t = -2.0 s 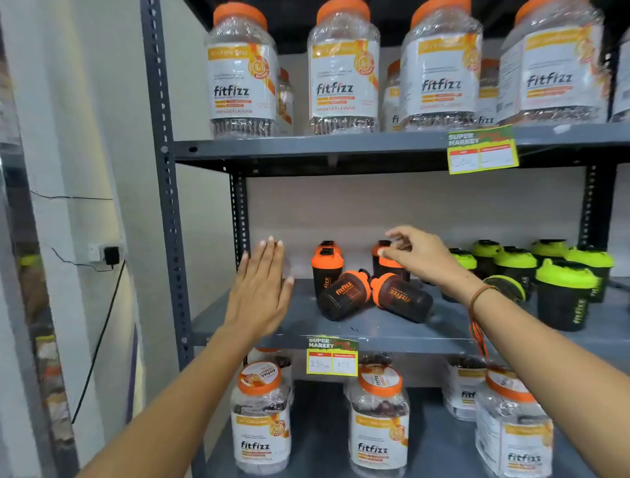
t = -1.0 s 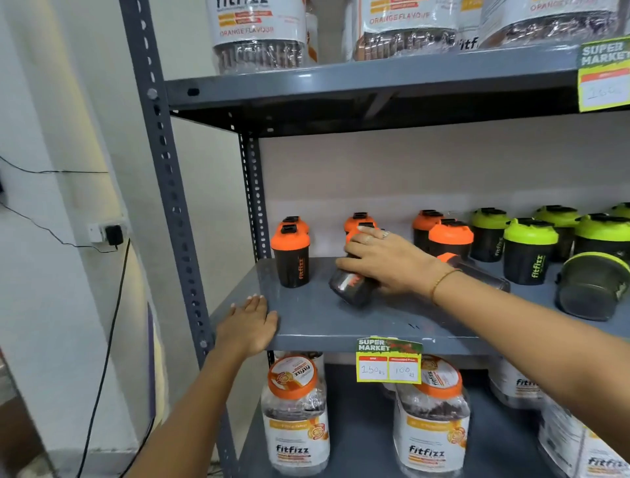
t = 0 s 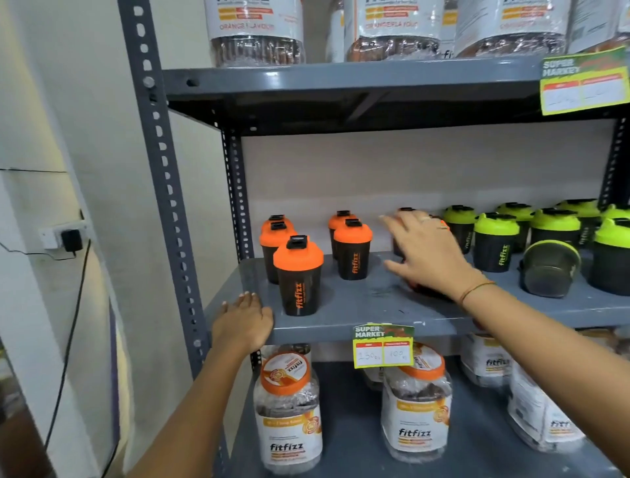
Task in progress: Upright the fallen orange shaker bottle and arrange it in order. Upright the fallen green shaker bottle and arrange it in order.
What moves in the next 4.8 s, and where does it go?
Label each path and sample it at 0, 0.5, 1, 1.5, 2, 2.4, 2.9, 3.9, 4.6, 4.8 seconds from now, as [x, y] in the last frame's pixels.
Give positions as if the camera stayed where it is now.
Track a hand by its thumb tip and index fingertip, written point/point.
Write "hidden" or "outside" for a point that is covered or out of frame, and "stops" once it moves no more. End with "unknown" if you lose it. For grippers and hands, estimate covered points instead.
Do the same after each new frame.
orange-lidded shaker bottle: [433, 284] [429, 274] [375, 261] [359, 272] stops
green-lidded shaker bottle: [548, 268] [548, 268] [548, 268] [548, 268] [548, 268] [548, 268] [543, 269] [537, 255] [534, 259] [534, 259]
left hand: [265, 305]/[254, 291] [263, 306]/[252, 293] [264, 305]/[254, 293] [263, 304]/[253, 292] [329, 242]/[317, 212] [474, 283]/[453, 258] [467, 291]/[446, 296] [467, 290]/[447, 289] stops
right hand: [387, 263]/[386, 219] [406, 281]/[432, 264] [363, 263]/[377, 244] [353, 278]/[363, 257] [447, 239]/[445, 237] [547, 243]/[572, 231] [526, 254]/[544, 239] [515, 273]/[537, 241] outside outside

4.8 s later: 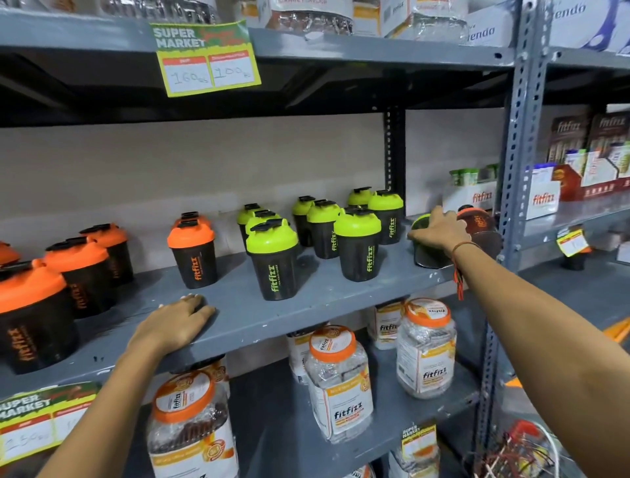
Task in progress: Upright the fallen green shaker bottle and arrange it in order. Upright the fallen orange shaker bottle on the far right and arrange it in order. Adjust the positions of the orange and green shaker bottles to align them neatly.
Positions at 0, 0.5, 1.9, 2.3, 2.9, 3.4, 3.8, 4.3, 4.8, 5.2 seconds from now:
green-lidded shaker bottle with loop: [431, 242] [410, 242] [407, 228] stops
orange-lidded shaker bottle with loop: [479, 233] [479, 233] [470, 234] [466, 233] [465, 177] [283, 150] [189, 266] [185, 279] stops
left hand: [211, 303]/[205, 301] [211, 302]/[205, 300] [211, 303]/[206, 294] [212, 302]/[205, 290] [211, 303]/[205, 302] [158, 323]/[158, 322] [156, 322]/[156, 321] [156, 319]/[158, 322] [162, 304]/[148, 288] [208, 303]/[190, 280]
right hand: [405, 233]/[434, 218] [390, 226]/[410, 231] [444, 215]/[475, 203] [450, 225]/[474, 206] [439, 176]/[483, 154] [254, 155]/[314, 101] [156, 277]/[196, 219] [150, 292]/[199, 237] [256, 269]/[286, 228] [259, 283]/[284, 247]

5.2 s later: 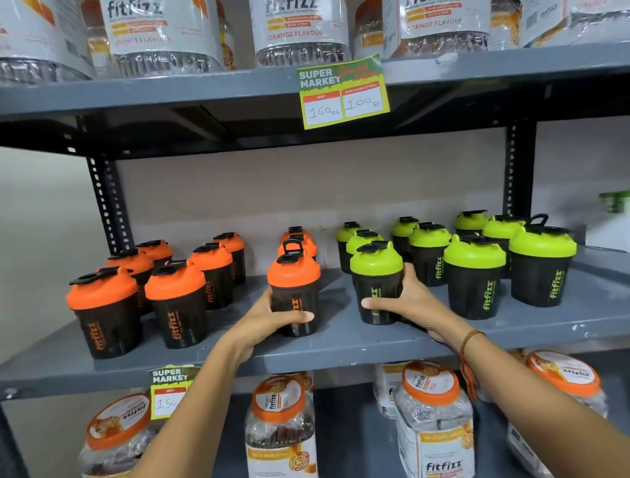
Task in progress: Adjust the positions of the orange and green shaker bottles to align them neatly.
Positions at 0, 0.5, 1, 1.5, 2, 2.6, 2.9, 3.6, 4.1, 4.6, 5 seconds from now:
left hand: [313, 317]/[297, 292] [317, 313]/[297, 290] [319, 310]/[298, 288] [312, 305]/[265, 260] [505, 337]/[474, 276] [512, 305]/[462, 280] [515, 307]/[470, 283] [494, 327]/[450, 286] [455, 309]/[441, 291] [456, 310]/[443, 292] [457, 309]/[445, 297]
right hand: [362, 305]/[386, 270] [377, 312]/[377, 275] [381, 312]/[381, 267] [391, 302]/[399, 258] [560, 243]/[571, 229] [546, 291]/[531, 250] [551, 290]/[539, 250] [614, 229]/[574, 233] [510, 234]/[507, 215] [509, 243]/[494, 221] [525, 212]/[517, 199]

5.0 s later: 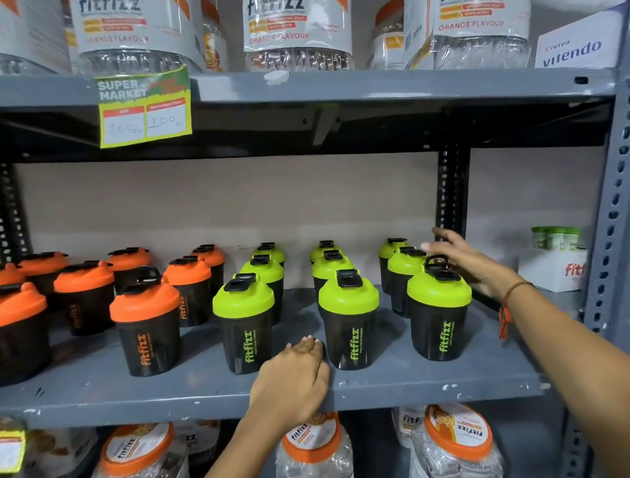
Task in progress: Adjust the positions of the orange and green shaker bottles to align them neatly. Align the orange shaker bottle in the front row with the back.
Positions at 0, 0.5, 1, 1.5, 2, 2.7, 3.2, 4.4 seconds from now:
orange-lidded shaker bottle: [20, 333] [20, 333] [20, 333] [13, 334] outside outside outside outside
orange-lidded shaker bottle with loop: [148, 326] [148, 326] [148, 326] [142, 327] [107, 333] [93, 335] stops
left hand: [322, 357]/[323, 339] [279, 356]/[294, 324] outside [3, 355]/outside outside/[14, 333] outside outside outside
right hand: [421, 248]/[428, 230] [394, 170]/[386, 159] [78, 319]/[139, 247] [111, 358]/[175, 301] [70, 365]/[155, 308] outside outside/[20, 318] outside/[36, 323]

